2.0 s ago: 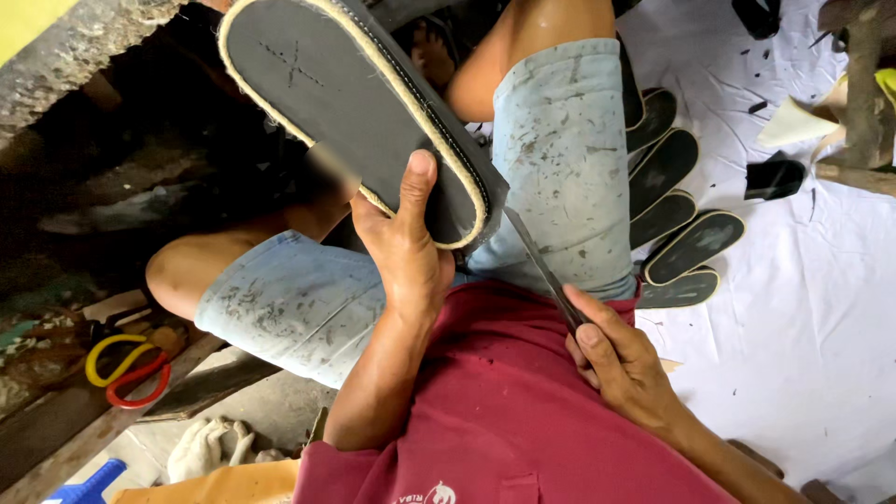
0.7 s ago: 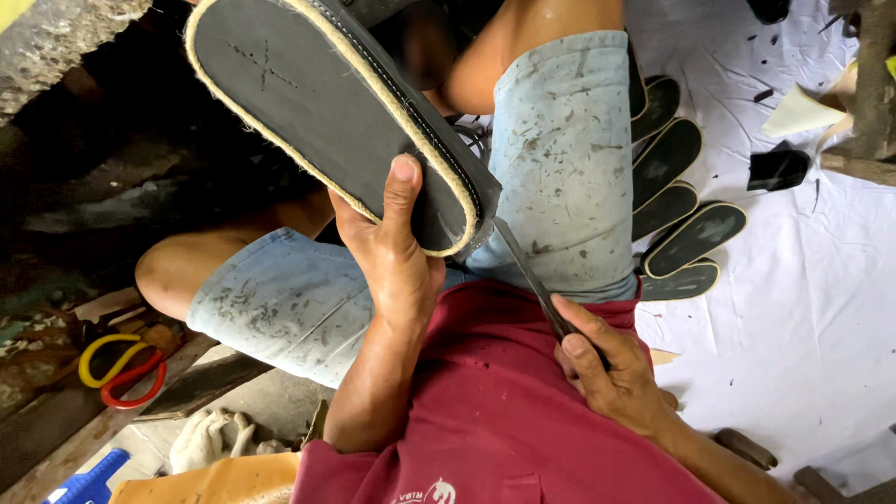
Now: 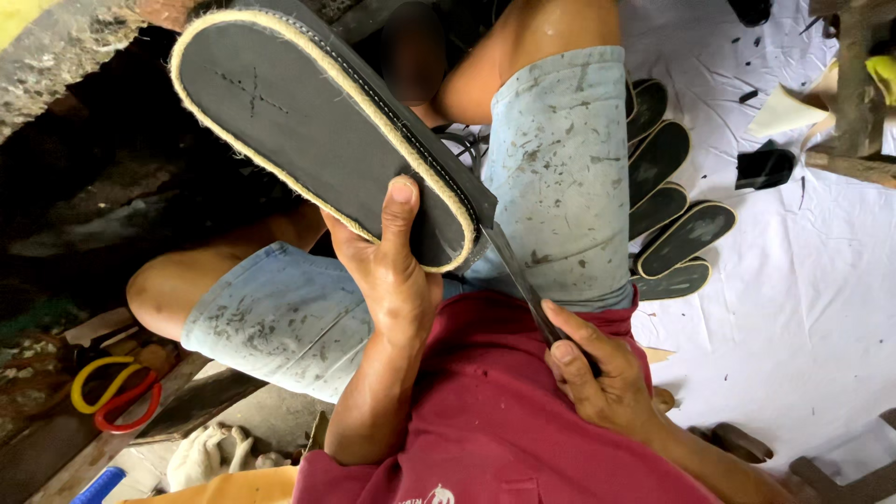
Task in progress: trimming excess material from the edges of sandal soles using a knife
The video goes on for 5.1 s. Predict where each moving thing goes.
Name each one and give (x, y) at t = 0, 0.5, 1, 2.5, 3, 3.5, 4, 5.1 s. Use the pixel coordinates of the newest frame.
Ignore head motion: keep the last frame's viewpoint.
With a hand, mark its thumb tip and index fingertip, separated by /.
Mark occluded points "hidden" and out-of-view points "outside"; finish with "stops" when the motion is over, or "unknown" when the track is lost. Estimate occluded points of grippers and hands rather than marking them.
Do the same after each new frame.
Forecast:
long dark knife: (532, 297) (535, 287) (538, 290) (528, 280) (529, 280) (526, 285) (514, 280) (483, 233)
left hand: (401, 184)/(345, 150) (391, 171)/(338, 139) (392, 169)/(341, 141) (394, 168)/(330, 137) (381, 172)/(288, 143) (376, 168)/(267, 140) (368, 176)/(262, 153) (350, 162)/(241, 137)
right hand: (562, 350)/(551, 303) (563, 339)/(552, 292) (571, 345)/(559, 298) (558, 331)/(543, 285) (563, 329)/(547, 281) (558, 334)/(544, 285) (546, 325)/(530, 280) (512, 278)/(492, 230)

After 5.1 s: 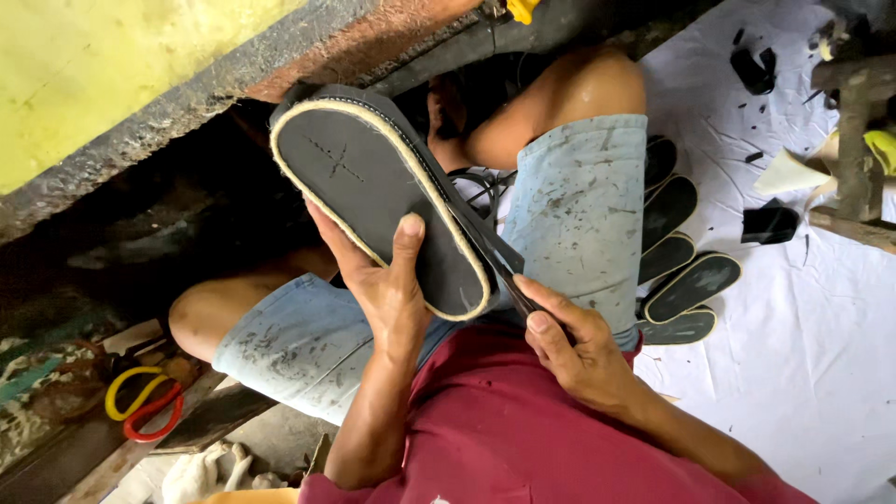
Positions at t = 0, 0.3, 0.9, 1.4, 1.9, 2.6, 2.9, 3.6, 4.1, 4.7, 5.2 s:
black sandal sole with rope trim: (382, 204) (383, 206) (381, 204) (380, 202) (380, 202) (388, 199) (384, 199) (383, 200) (378, 207) (373, 216) (364, 223)
long dark knife: (510, 281) (520, 295) (507, 280) (497, 263) (486, 246) (505, 256) (497, 245) (486, 225) (480, 215) (472, 204) (462, 192)
left hand: (405, 220)/(308, 189) (404, 215)/(306, 182) (404, 217)/(301, 181) (406, 211)/(302, 177) (404, 212)/(301, 174) (396, 192)/(290, 164) (394, 190)/(287, 158) (395, 193)/(290, 154) (393, 201)/(289, 162) (387, 213)/(286, 166) (381, 224)/(279, 175)
right hand: (535, 325)/(516, 279) (552, 343)/(535, 296) (535, 328)/(521, 283) (525, 310)/(509, 264) (514, 286)/(496, 243) (533, 303)/(517, 258) (525, 289)/(510, 247) (514, 269)/(498, 230) (514, 257)/(495, 223) (512, 242)/(490, 206) (507, 226)/(481, 195)

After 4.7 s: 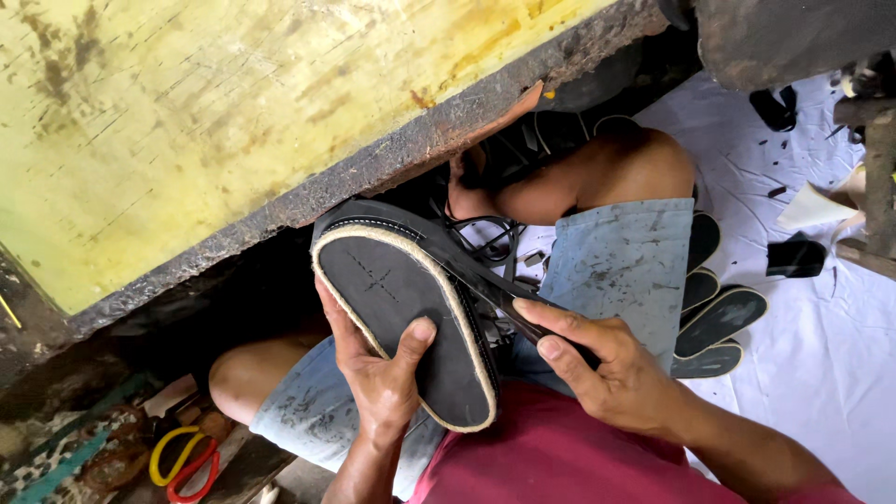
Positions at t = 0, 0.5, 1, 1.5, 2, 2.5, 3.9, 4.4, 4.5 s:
black sandal sole with rope trim: (407, 318) (398, 322) (387, 325) (386, 326) (354, 332) (349, 316) (346, 310) (339, 310) (338, 310)
long dark knife: (504, 304) (494, 294) (484, 286) (470, 273) (481, 320) (474, 315) (478, 307) (478, 302) (478, 299)
left hand: (423, 323)/(322, 267) (416, 329)/(315, 273) (407, 338)/(311, 271) (403, 339)/(307, 271) (329, 463)/(325, 361) (370, 332)/(376, 307) (371, 328)/(370, 290) (370, 333)/(374, 338) (369, 334)/(372, 337)
right hand: (546, 347)/(521, 304) (541, 333)/(512, 294) (537, 323)/(505, 282) (528, 302)/(489, 269) (514, 372)/(494, 318) (508, 363)/(487, 321) (506, 359)/(491, 310) (510, 350)/(491, 302) (514, 349)/(492, 301)

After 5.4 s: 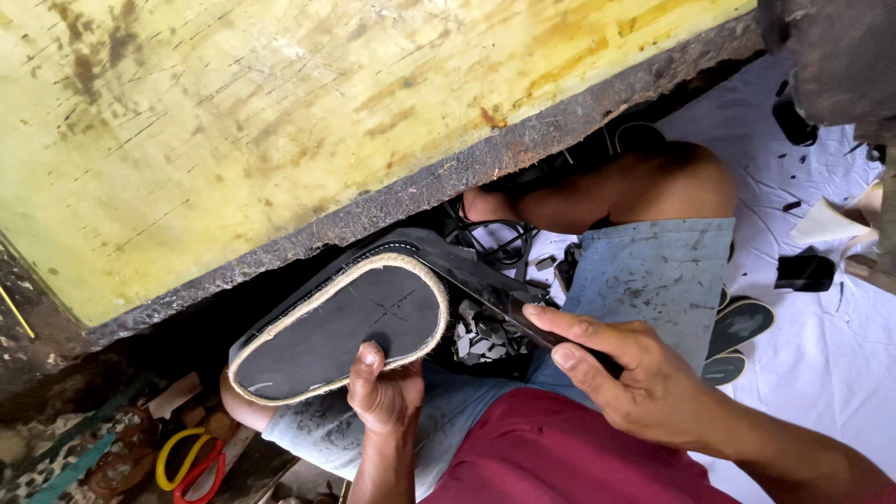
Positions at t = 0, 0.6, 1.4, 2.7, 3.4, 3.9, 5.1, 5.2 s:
black sandal sole with rope trim: (344, 325) (333, 329) (512, 302) (501, 323) (487, 329) (476, 344) (453, 334) (453, 333)
long dark knife: (512, 307) (503, 291) (653, 403) (646, 431) (637, 440) (611, 442) (588, 428) (587, 426)
left hand: (377, 350)/(357, 302) (363, 355)/(353, 307) (536, 352)/(534, 305) (553, 370)/(503, 314) (535, 384)/(496, 331) (508, 411)/(426, 349) (479, 396)/(398, 338) (479, 394)/(398, 338)
right hand: (560, 356)/(531, 308) (567, 332)/(527, 287) (674, 456)/(669, 412) (669, 489)/(658, 434) (673, 498)/(648, 442) (647, 499)/(626, 445) (622, 481)/(600, 429) (622, 481)/(598, 427)

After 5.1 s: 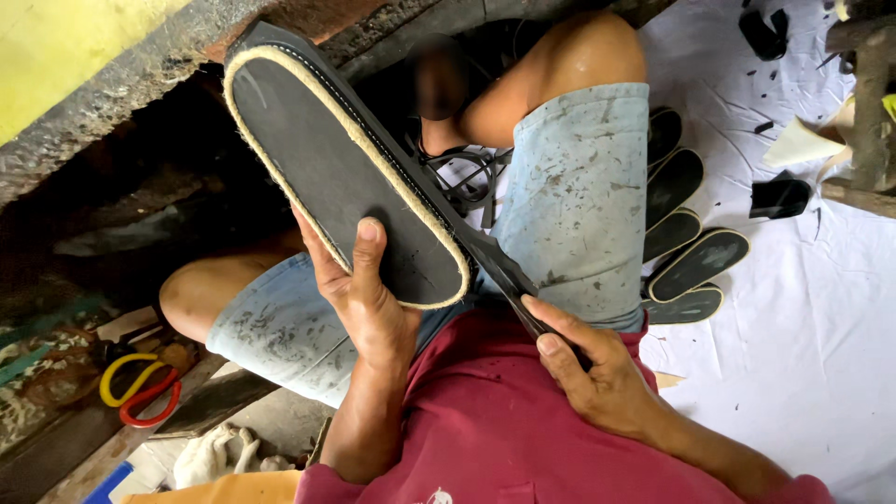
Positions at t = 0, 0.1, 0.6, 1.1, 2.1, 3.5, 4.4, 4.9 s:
black sandal sole with rope trim: (347, 174) (347, 173) (350, 177) (351, 178) (350, 186) (374, 177) (376, 186) (373, 193)
long dark knife: (512, 295) (510, 292) (510, 289) (496, 268) (455, 226) (464, 200) (463, 187) (447, 172)
left hand: (367, 226)/(298, 191) (368, 225)/(298, 191) (367, 223)/(300, 187) (369, 222)/(298, 187) (367, 222)/(299, 186) (375, 201)/(310, 163) (373, 211)/(314, 173) (375, 217)/(312, 177)
right hand: (543, 342)/(526, 299) (542, 340)/(523, 295) (541, 334)/(521, 290) (528, 313)/(510, 270) (486, 271)/(465, 228) (497, 249)/(479, 207) (492, 234)/(474, 194) (477, 215)/(461, 177)

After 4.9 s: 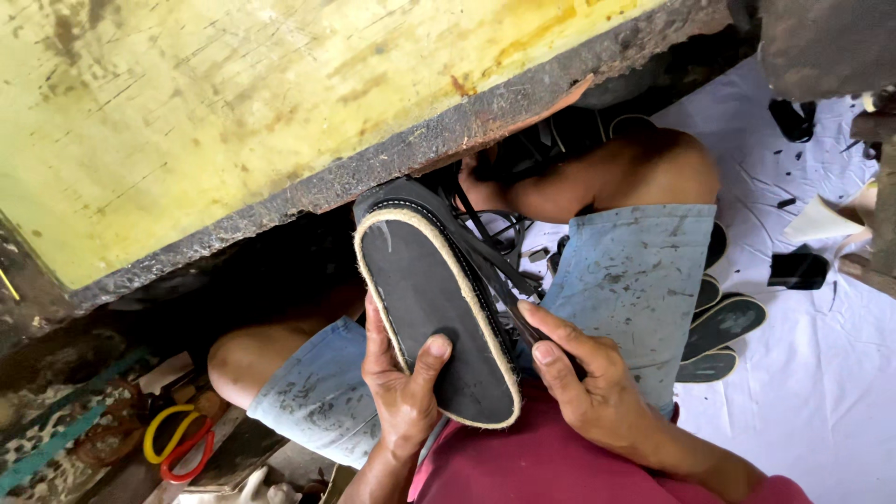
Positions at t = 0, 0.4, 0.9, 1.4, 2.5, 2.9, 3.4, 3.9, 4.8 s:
black sandal sole with rope trim: (435, 309) (431, 315) (418, 319) (401, 323) (345, 277) stops
long dark knife: (510, 301) (504, 293) (499, 285) (495, 277) (491, 293) (486, 299) (487, 292) (490, 290) (503, 285)
left hand: (440, 340)/(375, 285) (433, 341)/(370, 284) (418, 346)/(362, 285) (397, 353)/(348, 289) (354, 294)/(357, 260) (356, 291)/(356, 265) (358, 296)/(368, 298) (360, 302)/(358, 284) (363, 300)/(356, 267)
right hand: (540, 352)/(522, 304) (539, 344)/(521, 298) (539, 334)/(518, 287) (542, 318)/(514, 276) (518, 351)/(505, 305) (510, 357)/(499, 308) (511, 352)/(501, 303) (519, 352)/(508, 304) (541, 345)/(524, 296)

